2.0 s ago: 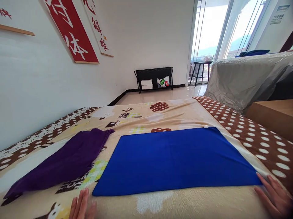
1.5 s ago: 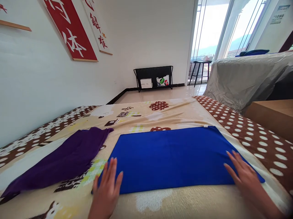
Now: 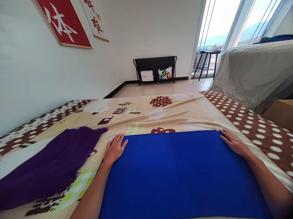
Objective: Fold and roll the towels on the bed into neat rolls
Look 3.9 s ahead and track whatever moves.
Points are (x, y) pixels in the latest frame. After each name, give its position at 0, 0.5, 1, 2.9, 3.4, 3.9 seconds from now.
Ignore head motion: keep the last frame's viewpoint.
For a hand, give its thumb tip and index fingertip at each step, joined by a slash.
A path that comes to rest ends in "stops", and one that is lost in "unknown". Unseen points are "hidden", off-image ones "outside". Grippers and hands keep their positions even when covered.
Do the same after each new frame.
right hand: (222, 137)/(219, 130) (225, 136)/(224, 132) (226, 131)/(229, 129) unknown

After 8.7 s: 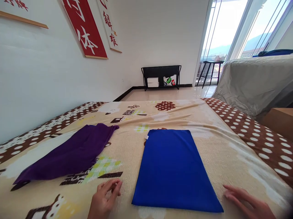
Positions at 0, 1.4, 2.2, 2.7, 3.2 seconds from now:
left hand: (124, 183)/(123, 182) (152, 129)/(150, 127) (159, 135)/(156, 128) (166, 183)/(171, 167) (154, 191)/(164, 177)

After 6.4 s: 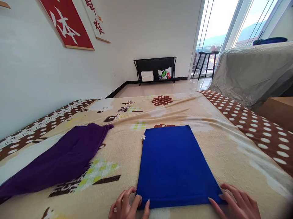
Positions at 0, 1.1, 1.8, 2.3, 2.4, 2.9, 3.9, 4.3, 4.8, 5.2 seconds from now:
blue towel: (173, 162) (174, 164) (172, 163) (173, 164) (173, 164) (173, 164) (173, 164) (173, 162) (173, 156) (173, 157)
right hand: (212, 201)/(219, 196) (190, 206)/(180, 200) (215, 199)/(215, 193) (232, 212)/(218, 200) (232, 212)/(219, 199) (232, 207)/(221, 197) (228, 206)/(221, 195) (222, 193)/(218, 186) (189, 188)/(184, 181) (187, 185)/(187, 184)

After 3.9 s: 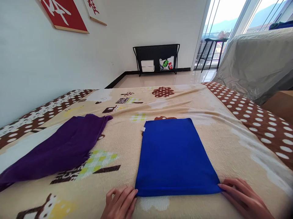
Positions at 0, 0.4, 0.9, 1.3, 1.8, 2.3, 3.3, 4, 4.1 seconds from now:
blue towel: (173, 156) (173, 154) (173, 149) stops
right hand: (225, 196)/(219, 186) (220, 184)/(217, 178) (188, 180)/(184, 173) (187, 177)/(186, 176) (194, 178)/(194, 178) (207, 177)/(206, 172) (197, 182)/(195, 162) (218, 189)/(210, 172) (218, 186)/(209, 171)

